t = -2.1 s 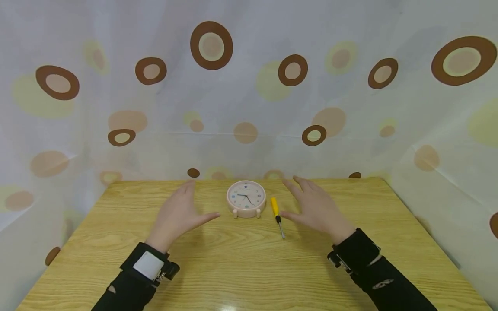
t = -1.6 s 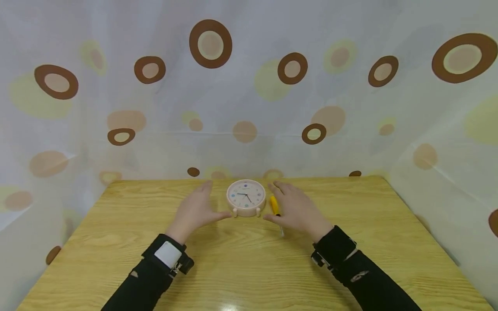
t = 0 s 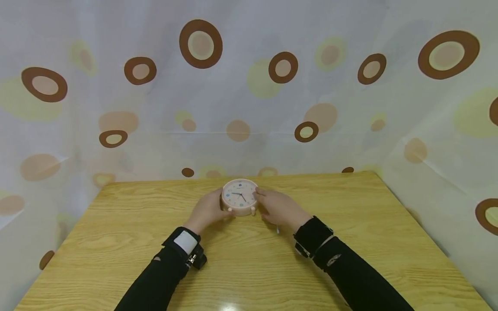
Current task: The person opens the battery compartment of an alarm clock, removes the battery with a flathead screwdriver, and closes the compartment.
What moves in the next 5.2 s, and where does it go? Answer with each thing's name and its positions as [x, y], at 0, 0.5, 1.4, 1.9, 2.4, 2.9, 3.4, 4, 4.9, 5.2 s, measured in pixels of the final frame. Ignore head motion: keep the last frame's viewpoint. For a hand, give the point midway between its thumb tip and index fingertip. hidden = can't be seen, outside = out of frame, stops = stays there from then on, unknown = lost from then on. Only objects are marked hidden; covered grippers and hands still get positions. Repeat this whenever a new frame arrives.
pink round alarm clock: [240, 196] [240, 205] [240, 231] [239, 246] [240, 256] [241, 256] [241, 256] [240, 256] [236, 261] [240, 262]
left hand: [237, 200] [237, 210] [234, 236] [232, 253] [234, 263] [231, 261] [234, 258] [235, 256] [238, 247] [243, 247]
right hand: [263, 203] [262, 208] [266, 230] [265, 244] [268, 255] [268, 257] [268, 258] [265, 256] [261, 268] [260, 248]

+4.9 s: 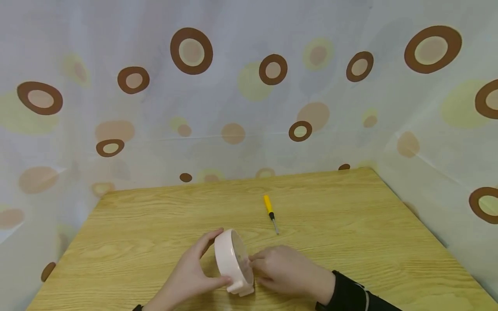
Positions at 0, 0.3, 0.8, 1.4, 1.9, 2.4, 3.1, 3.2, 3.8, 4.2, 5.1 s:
pink round alarm clock: [234, 262] [237, 262] [240, 264] [243, 264] [247, 261] [243, 262] [245, 262] [246, 262] [250, 264] stops
pink battery cover: hidden hidden hidden hidden hidden [235, 271] [244, 268] [245, 268] [248, 269] [249, 270] hidden
left hand: [236, 248] [241, 247] [244, 247] [244, 262] [248, 260] [243, 261] [242, 260] [243, 261] [246, 263] stops
right hand: [260, 268] [257, 248] [249, 254] [252, 255] [257, 252] [265, 256] [273, 258] [274, 259] [276, 261] [275, 260] [252, 271]

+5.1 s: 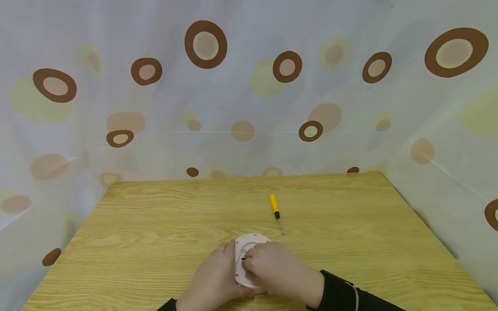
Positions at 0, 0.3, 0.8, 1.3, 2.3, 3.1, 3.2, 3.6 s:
pink battery cover: hidden hidden [252, 269] hidden hidden hidden hidden [298, 266]
right hand: [257, 269] [266, 272] [269, 274] [262, 271] [275, 253] [311, 264] [312, 265] [303, 256]

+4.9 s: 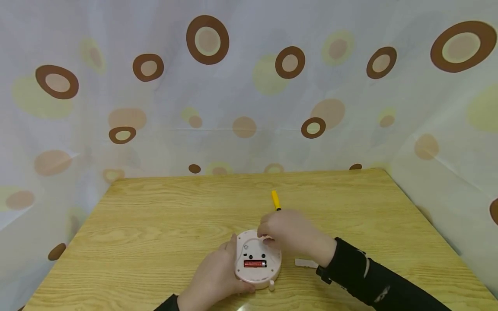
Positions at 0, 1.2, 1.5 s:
right hand: [268, 238] [277, 212] [281, 207]

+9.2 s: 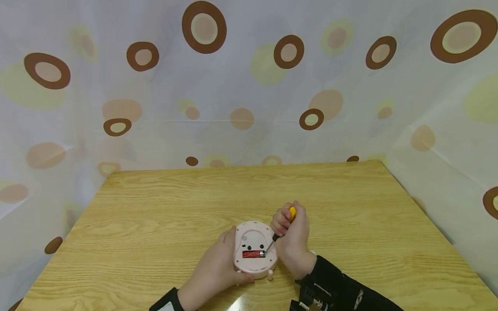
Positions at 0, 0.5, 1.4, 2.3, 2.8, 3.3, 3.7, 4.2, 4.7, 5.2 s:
yellow-handled screwdriver: [281, 230] [280, 227] [269, 229] [261, 235] [262, 236] [270, 233] [278, 229] [301, 217] [327, 214] [338, 214]
right hand: [295, 206] [295, 203] [286, 202] [276, 208] [276, 209] [282, 208] [282, 205] [303, 196] [326, 193] [337, 190]

